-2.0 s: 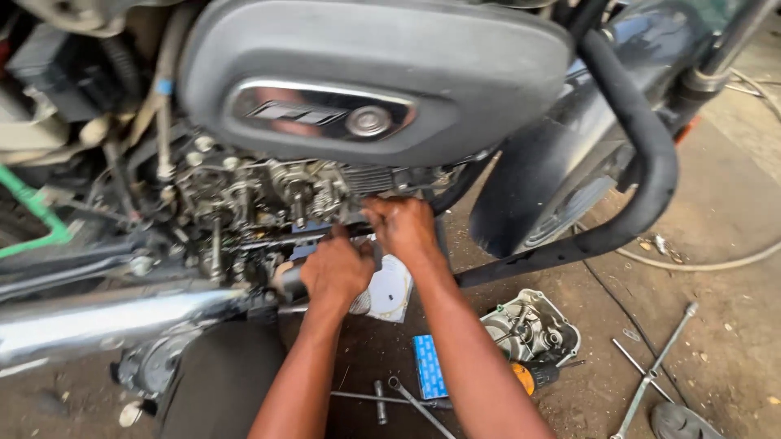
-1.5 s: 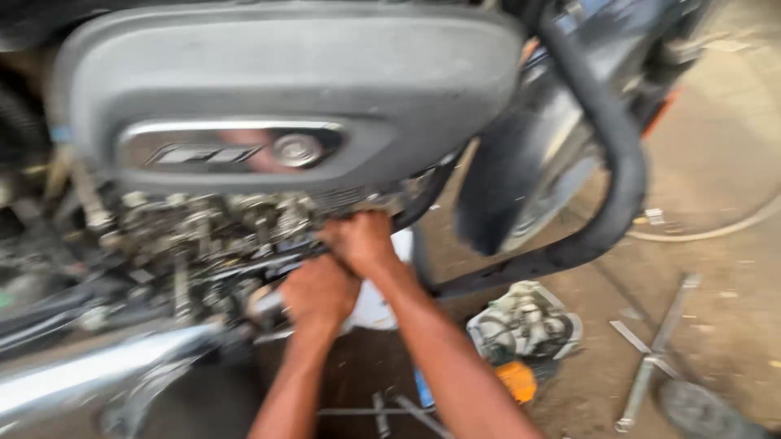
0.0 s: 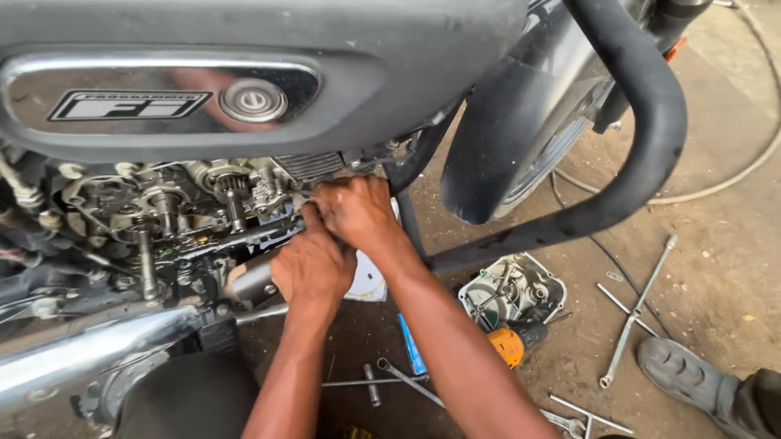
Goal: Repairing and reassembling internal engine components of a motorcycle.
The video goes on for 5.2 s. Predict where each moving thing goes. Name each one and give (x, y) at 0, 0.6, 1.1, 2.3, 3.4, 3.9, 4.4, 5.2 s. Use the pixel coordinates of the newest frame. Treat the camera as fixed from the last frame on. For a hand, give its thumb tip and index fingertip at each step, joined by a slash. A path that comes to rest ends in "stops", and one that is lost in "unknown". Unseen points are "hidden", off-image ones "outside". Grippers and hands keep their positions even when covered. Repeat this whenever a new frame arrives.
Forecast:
right hand: (320, 199)/(318, 190) (317, 215)/(326, 210) (320, 195)/(319, 189) (326, 201)/(317, 187) (322, 203)/(328, 200) (315, 204)/(307, 183) (324, 205)/(307, 185) (329, 201)/(314, 179)

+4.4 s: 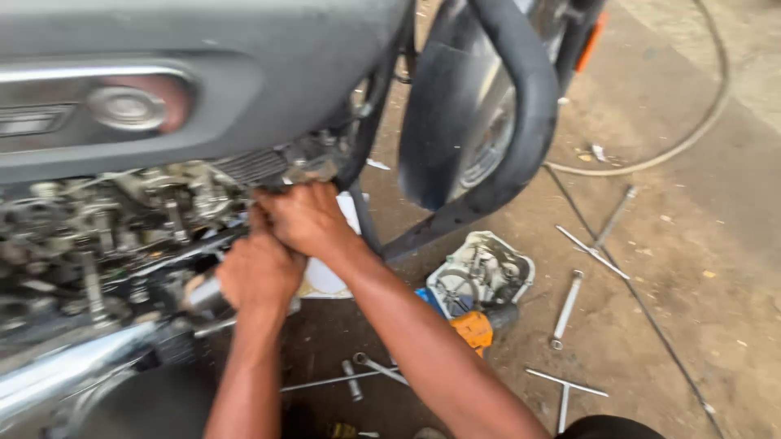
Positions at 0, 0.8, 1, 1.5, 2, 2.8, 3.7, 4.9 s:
left hand: (295, 237)/(251, 210) (296, 251)/(247, 197) (296, 248)/(247, 194) (305, 243)/(256, 194) (308, 253)/(260, 203) (305, 250)/(258, 200) (300, 243)/(256, 203) (294, 240)/(256, 206)

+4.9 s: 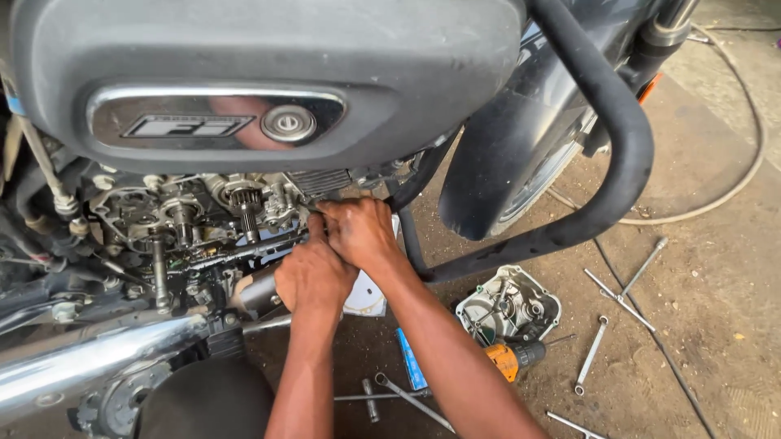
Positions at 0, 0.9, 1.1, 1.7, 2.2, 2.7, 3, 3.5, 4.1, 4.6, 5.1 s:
left hand: (343, 250)/(311, 215) (348, 256)/(316, 217) (347, 262)/(312, 218) (343, 259)/(305, 214) (343, 253)/(302, 214) (350, 262)/(300, 217) (347, 255)/(306, 217) (347, 257)/(297, 220) (345, 258)/(298, 210) (349, 258)/(315, 263) (343, 259)/(288, 209)
right hand: (328, 214)/(316, 200) (331, 212)/(319, 200) (329, 215)/(315, 200) (324, 215)/(320, 198) (321, 211)/(316, 200) (323, 212)/(323, 208) (323, 211)/(321, 203) (313, 206)/(308, 200) (322, 211)/(320, 199) (301, 225)/(304, 213) (313, 210)/(312, 203)

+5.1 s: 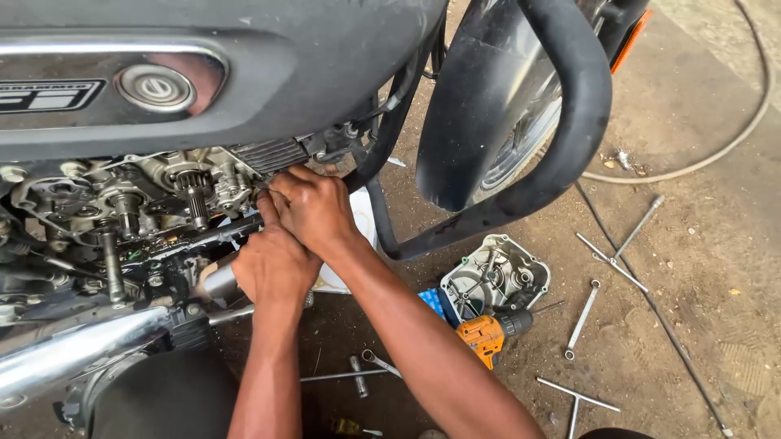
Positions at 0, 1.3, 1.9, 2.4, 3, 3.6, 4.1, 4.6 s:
left hand: (314, 240)/(251, 190) (324, 246)/(297, 244) (316, 238)/(271, 210) (328, 240)/(298, 243) (313, 233)/(268, 196) (306, 236)/(259, 196) (307, 229)/(264, 197) (308, 231)/(266, 197)
right hand: (275, 190)/(273, 182) (288, 173)/(274, 167) (275, 201)/(279, 182) (276, 205)/(284, 193) (281, 184)/(283, 181) (272, 192)/(283, 185) (282, 192)/(288, 186) (281, 189)/(284, 186)

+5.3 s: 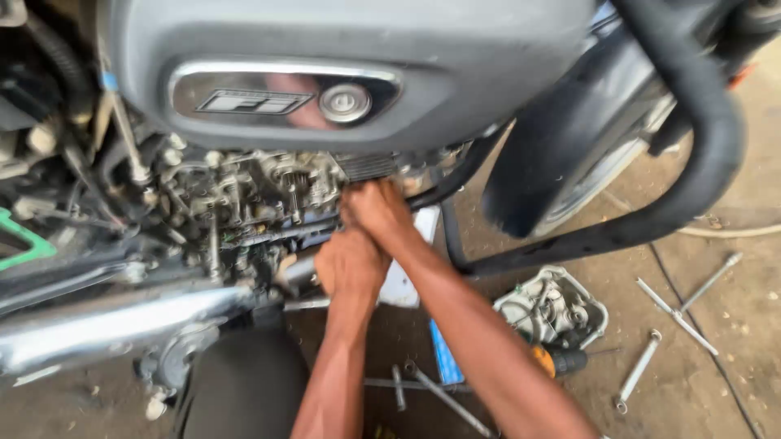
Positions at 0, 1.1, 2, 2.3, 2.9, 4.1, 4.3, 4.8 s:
thin metal scraper tool: hidden (327, 195) (342, 194) (335, 196) (338, 191) (354, 209) (355, 210) (348, 211)
left hand: (349, 223)/(321, 202) (358, 237)/(315, 195) (344, 227)/(338, 209) (339, 203)/(351, 204) (331, 193)/(343, 190) (336, 210)/(350, 211) (336, 207)/(349, 208) (325, 210)/(335, 213)
right hand: (331, 207)/(334, 200) (338, 196)/(342, 192) (347, 199)/(346, 187) (342, 199)/(344, 187) (333, 209)/(337, 189) (403, 151)/(389, 152) (361, 159)/(367, 176) (385, 164)/(387, 188)

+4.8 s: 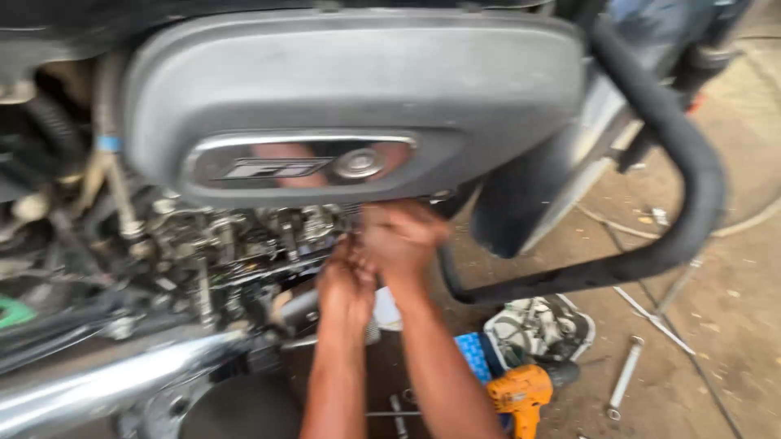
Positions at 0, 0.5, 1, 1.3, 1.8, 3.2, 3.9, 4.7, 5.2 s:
thin metal scraper tool: (364, 231) (357, 233) (367, 235) (364, 236) (363, 233) (366, 239) (360, 220) (336, 254) (338, 237)
left hand: (338, 228)/(348, 231) (339, 229)/(354, 230) (340, 230)/(356, 229) (340, 230)/(356, 229) (337, 225)/(350, 225) (343, 230)/(360, 228) (351, 250)/(344, 241) (337, 265)/(332, 274) (343, 267)/(329, 274)
right hand: (407, 189)/(410, 212) (401, 188)/(397, 212) (406, 177)/(413, 211) (396, 174)/(392, 201) (400, 176)/(395, 197) (388, 201)/(396, 214) (363, 227)/(366, 222) (350, 250)/(350, 245) (347, 241)/(349, 239)

